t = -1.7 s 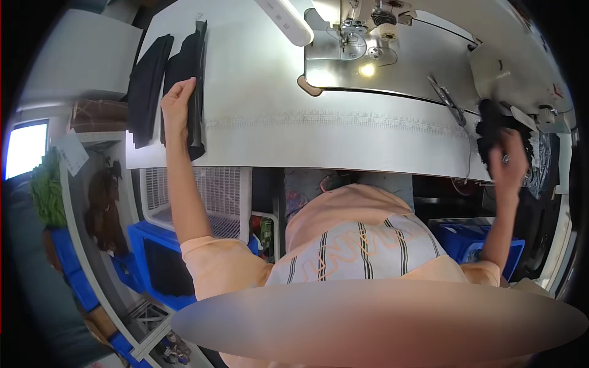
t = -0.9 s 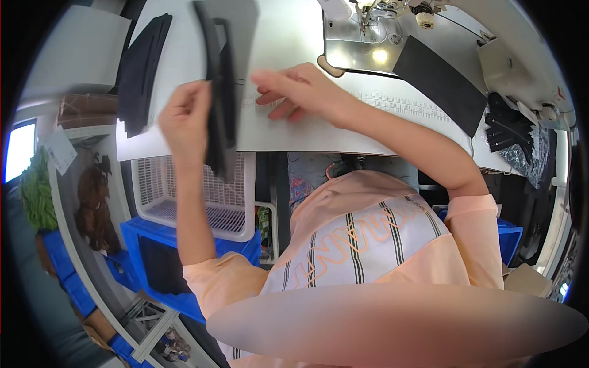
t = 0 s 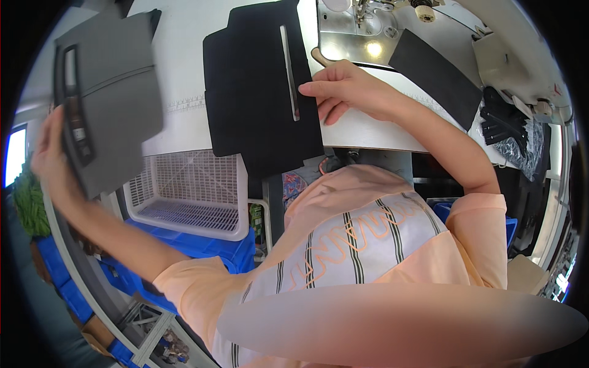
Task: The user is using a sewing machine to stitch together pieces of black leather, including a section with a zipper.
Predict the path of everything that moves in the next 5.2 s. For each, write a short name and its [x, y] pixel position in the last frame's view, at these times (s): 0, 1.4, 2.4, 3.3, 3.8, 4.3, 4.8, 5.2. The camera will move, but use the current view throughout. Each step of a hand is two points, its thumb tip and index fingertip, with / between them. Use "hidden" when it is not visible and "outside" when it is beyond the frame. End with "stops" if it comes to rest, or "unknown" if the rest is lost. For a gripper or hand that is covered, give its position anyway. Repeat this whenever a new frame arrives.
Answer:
black rectangular fabric piece: [436, 75] [381, 115] [375, 105] [383, 123] [377, 102] [384, 114] [387, 105] [388, 108]
black leather panel with slot: [260, 90] [224, 77] stops
black leather panel with slot: [109, 99] [137, 80] stops
black zipper: hidden hidden hidden hidden [502, 131] [378, 105] [366, 101] [365, 104]
left hand: [58, 114]/[63, 107] [319, 143]/[330, 133] [314, 130]/[332, 120] [334, 108]/[334, 78] [337, 81]/[337, 54] [330, 82]/[345, 57] [340, 86]/[353, 60] [338, 82]/[351, 60]
right hand: [303, 91]/[305, 102] [415, 149]/[418, 136] [410, 114]/[411, 94] [417, 193]/[435, 190] [523, 136]/[523, 128] [374, 79]/[377, 72] [372, 77]/[370, 68] [373, 81]/[368, 70]

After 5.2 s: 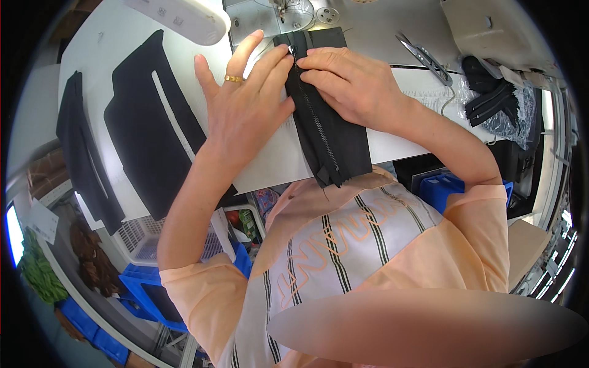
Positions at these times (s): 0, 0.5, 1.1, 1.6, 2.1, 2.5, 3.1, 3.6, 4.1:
black rectangular fabric piece: [341, 120] [334, 95] [347, 110] [346, 115] [341, 113] [341, 115] [394, 110] [394, 114] [355, 126]
black leather panel with slot: [152, 129] [152, 129] [152, 129] [152, 129] [152, 129] [155, 132] [273, 129] [272, 109] [283, 112]
black zipper: [314, 115] [307, 103] [315, 111] [315, 111] [314, 111] [315, 109] [375, 100] [373, 101] [301, 69]
left hand: [277, 93]/[285, 65] [277, 83]/[284, 55] [298, 90]/[285, 61] [297, 87]/[286, 58] [219, 182]/[205, 147] [200, 187]/[190, 159] [294, 187]/[304, 169] [292, 162]/[309, 133] [285, 190]/[295, 153]
right hand: [318, 85]/[307, 74] [336, 156]/[324, 144] [311, 72]/[302, 50] [316, 87]/[311, 65] [315, 84]/[310, 65] [319, 80]/[307, 61] [382, 75]/[383, 58] [381, 77]/[383, 58] [328, 84]/[324, 63]

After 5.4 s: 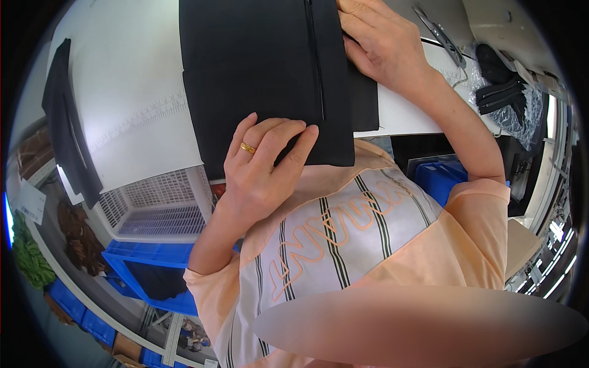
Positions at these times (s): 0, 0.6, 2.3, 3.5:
left hand: [303, 143]/[309, 135] [293, 153]/[307, 134] [292, 29]/[294, 5] [303, 34]/[296, 2]

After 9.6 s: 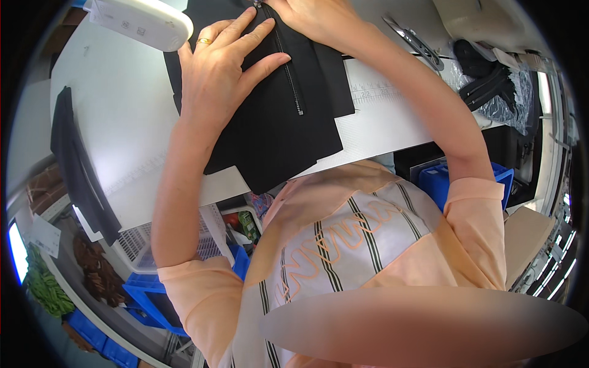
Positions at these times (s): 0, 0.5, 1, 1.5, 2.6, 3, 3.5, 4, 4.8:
black rectangular fabric piece: [337, 78] [334, 77] [333, 76] [329, 56] [332, 63] stops
black leather panel with slot: [262, 87] [258, 89] [257, 88] [246, 81] [217, 67] [210, 71] [244, 79] stops
black zipper: [287, 60] [287, 64] [284, 60] [283, 52] [286, 86] [291, 83] [285, 60] stops
left hand: [278, 59]/[269, 23] [282, 61]/[266, 27] [280, 57]/[264, 23] [303, 167]/[291, 106] [261, 79]/[250, 70] [256, 87]/[247, 78] [282, 140]/[287, 108] [279, 144]/[291, 120] [274, 143]/[289, 122]
right hand: outside [314, 26]/outside [313, 23]/outside [338, 132]/[323, 119] [307, 115]/[296, 110] [311, 123]/[302, 115] [314, 153]/[306, 128] [319, 165]/[315, 144] [320, 165]/[317, 145]

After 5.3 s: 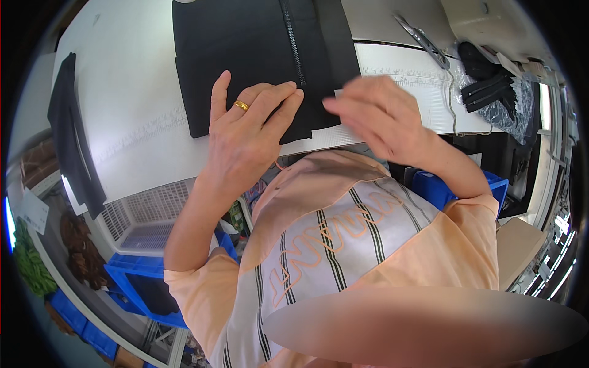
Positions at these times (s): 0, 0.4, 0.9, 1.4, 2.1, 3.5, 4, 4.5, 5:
black rectangular fabric piece: [341, 41] [334, 23] [336, 22] [333, 17] [330, 4] hidden hidden hidden hidden
black leather panel with slot: [251, 52] [251, 54] [251, 51] [263, 59] [260, 33] [277, 11] outside outside outside
black zipper: [293, 41] [292, 39] [292, 34] [291, 32] [289, 17] outside outside outside hidden
left hand: [273, 121]/[293, 95] [278, 121]/[294, 97] [305, 140]/[291, 93] [281, 73]/[271, 38] [276, 45]/[267, 13] [270, 23]/outside [277, 34]/[275, 8] [276, 22]/outside [276, 21]/outside
right hand: [345, 124]/[329, 106] [333, 84]/[313, 75] [331, 94]/[306, 82] [326, 103]/[305, 85] [318, 75]/[299, 53] [311, 23]/[303, 11] [305, 27]/[294, 8] [303, 10]/outside [306, 14]/outside

